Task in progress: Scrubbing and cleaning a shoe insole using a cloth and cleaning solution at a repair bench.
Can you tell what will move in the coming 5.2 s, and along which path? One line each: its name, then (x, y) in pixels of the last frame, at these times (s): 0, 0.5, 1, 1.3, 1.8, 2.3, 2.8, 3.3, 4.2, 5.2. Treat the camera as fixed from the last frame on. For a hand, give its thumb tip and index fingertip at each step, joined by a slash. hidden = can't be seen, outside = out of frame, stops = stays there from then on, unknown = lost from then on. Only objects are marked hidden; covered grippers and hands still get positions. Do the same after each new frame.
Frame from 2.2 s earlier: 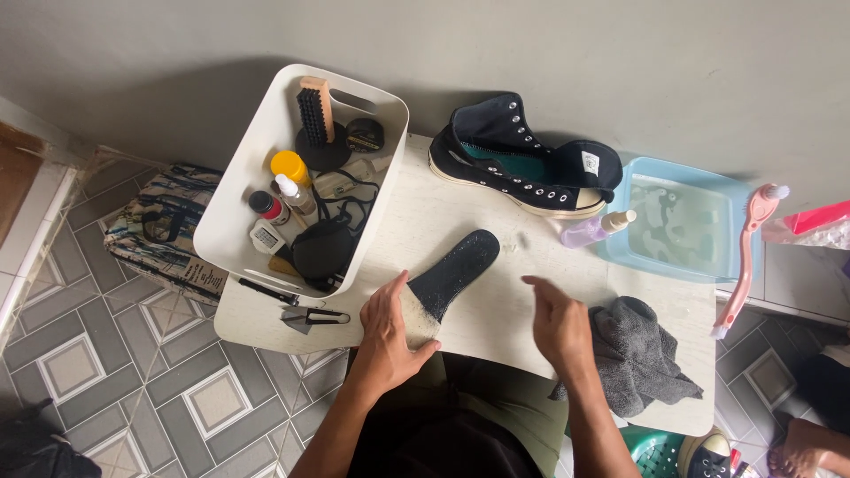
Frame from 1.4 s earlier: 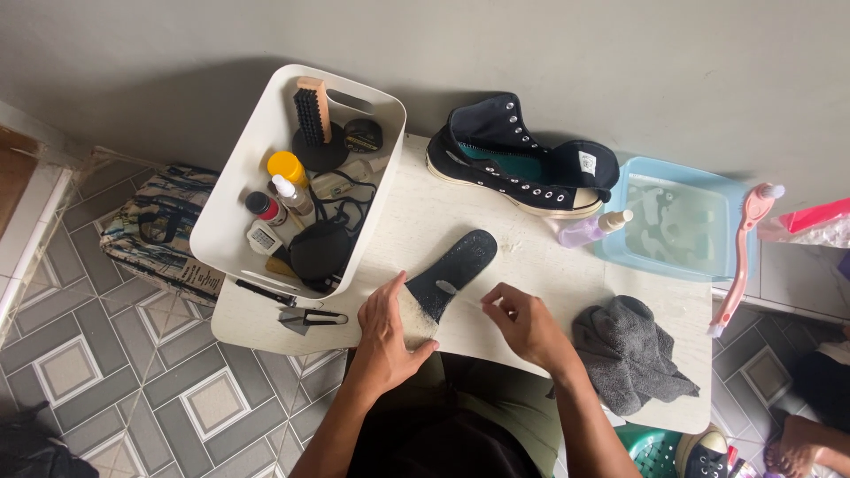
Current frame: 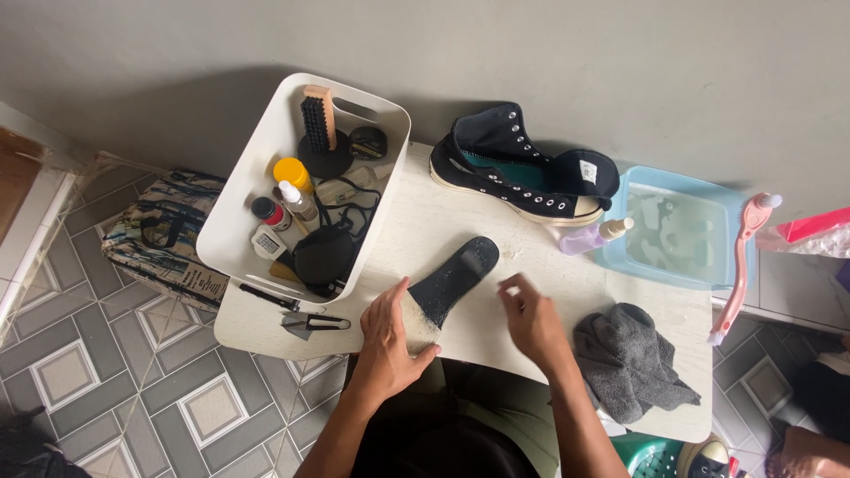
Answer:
black and cream shoe insole: (433, 300) (432, 300) (429, 295) (429, 295) (433, 297) (413, 327) (393, 332) (404, 329) (422, 301) (427, 289)
clear toothbrush: (507, 285) (530, 287) (486, 314) (444, 320) (426, 300) (387, 308) (355, 320) (367, 313) (399, 283) (398, 276)
dark grey cloth: (630, 362) (630, 362) (630, 362) (630, 362) (573, 325) (519, 271) (474, 265) (518, 282) (556, 328) (489, 309)
left hand: (436, 349)/(405, 282) (435, 348)/(403, 282) (464, 334)/(455, 307) (455, 319)/(463, 335) (454, 329)/(430, 311) (423, 342)/(392, 323) (406, 363)/(369, 331) (416, 357)/(380, 324) (435, 314)/(407, 294) (440, 309)/(407, 283)
right hand: (504, 295)/(500, 287) (529, 305)/(532, 292) (503, 348)/(506, 313) (529, 347)/(543, 314) (523, 342)/(556, 304) (477, 282)/(503, 237) (435, 314)/(429, 274) (494, 295)/(506, 249) (523, 351)/(552, 308) (457, 362)/(450, 308)

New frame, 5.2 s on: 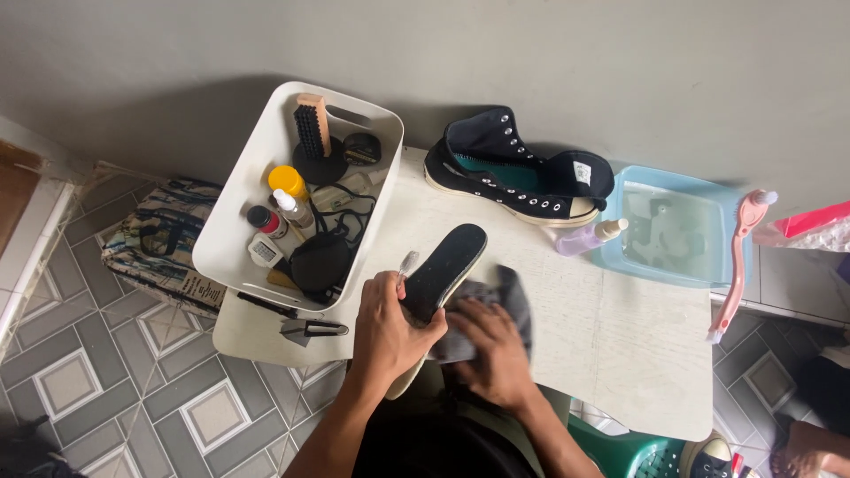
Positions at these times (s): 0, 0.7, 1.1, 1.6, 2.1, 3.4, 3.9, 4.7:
black and cream shoe insole: (425, 295) (441, 278) (435, 284) (433, 276) (429, 274) (442, 277) (446, 290) (465, 292)
clear toothbrush: (397, 281) (423, 274) (384, 329) (391, 328) (423, 324) (577, 305) stops
dark grey cloth: (487, 313) (536, 314) (479, 270) (453, 306) (459, 308) (447, 269) (448, 278) (473, 287)
left hand: (439, 314)/(406, 289) (466, 299)/(432, 292) (424, 354)/(388, 317) (424, 355)/(394, 343) (443, 366)/(428, 327) (473, 284)/(446, 234) (446, 265)/(457, 252) (462, 244)/(453, 223)
right hand: (458, 366)/(450, 312) (559, 310)/(544, 289) (469, 246)/(493, 212) (419, 321)/(428, 295) (437, 349)/(437, 316) (494, 271)/(499, 238) (445, 225)/(432, 213) (507, 300)/(461, 241)

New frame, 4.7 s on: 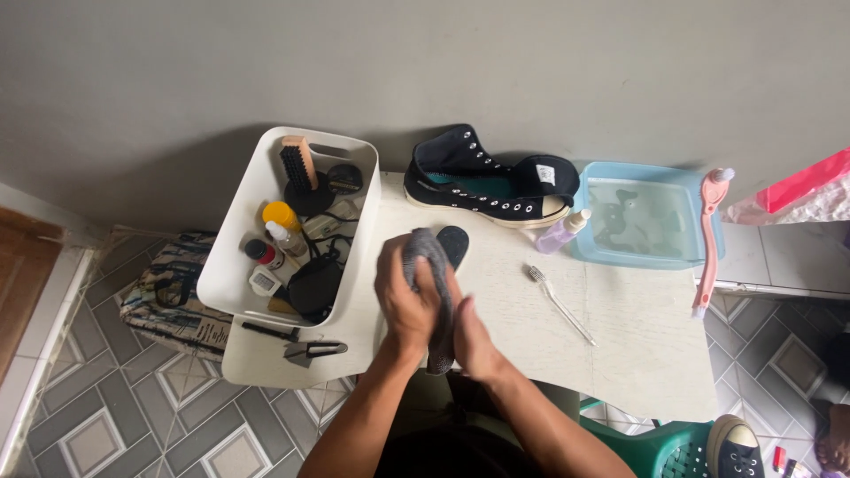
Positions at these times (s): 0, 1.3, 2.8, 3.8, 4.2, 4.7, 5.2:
black and cream shoe insole: (433, 295) (419, 300) (443, 311) (447, 301) stops
dark grey cloth: (432, 285) (440, 254) (451, 275) (468, 375) (476, 270) (485, 373) (435, 316)
left hand: (428, 253)/(419, 237) (410, 378)/(375, 345) (426, 251)/(437, 238) (450, 250)/(441, 248) (430, 253)/(444, 243) (435, 247)/(450, 246) (432, 246)/(446, 247)
right hand: (465, 295)/(429, 252) (436, 264)/(447, 233) (425, 307)/(438, 254) (482, 404)/(462, 384) (469, 278)/(486, 248) (497, 395)/(490, 376) (432, 340)/(429, 309)

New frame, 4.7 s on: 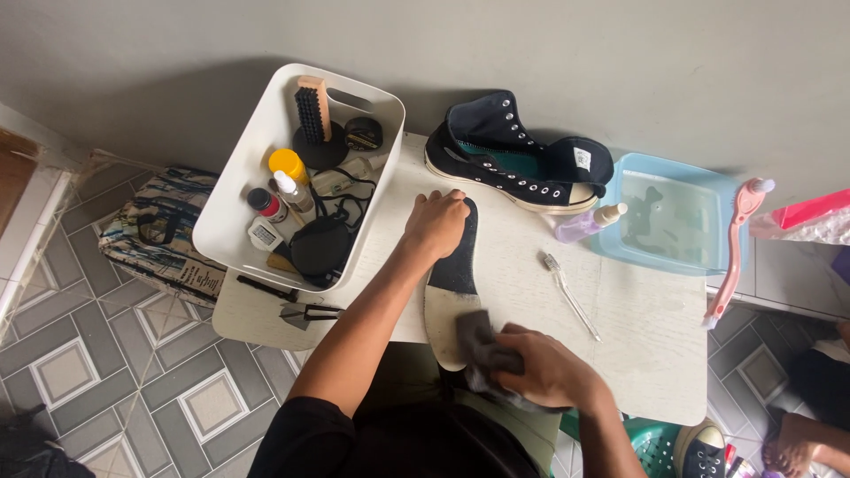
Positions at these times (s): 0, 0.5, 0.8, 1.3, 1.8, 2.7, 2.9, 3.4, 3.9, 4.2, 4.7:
black and cream shoe insole: (453, 276) (448, 276) (453, 276) (450, 285) (450, 285) (440, 295) (441, 302) (454, 282) (449, 301) (444, 308) (441, 296)
dark grey cloth: (489, 356) (442, 290) (445, 341) (504, 333) (587, 268) (524, 297) (511, 275) (449, 330) (495, 269) (523, 274) (630, 356)
left hand: (450, 217)/(464, 218) (446, 217)/(460, 219) (449, 215)/(459, 220) (483, 234)/(499, 202) (507, 364)/(508, 330) (423, 328)/(425, 301) (432, 335)/(432, 298) (418, 323)/(431, 317) (426, 329)/(431, 307) (417, 338)/(419, 318) (420, 329)/(421, 302)
right hand: (500, 380)/(493, 360) (436, 315)/(435, 283) (461, 371)/(444, 355) (504, 357)/(497, 333) (595, 283)/(611, 248) (531, 305)/(540, 268) (516, 284)/(514, 241) (438, 342)/(430, 320) (501, 259)/(505, 237) (535, 270)/(548, 244) (639, 362)/(639, 330)

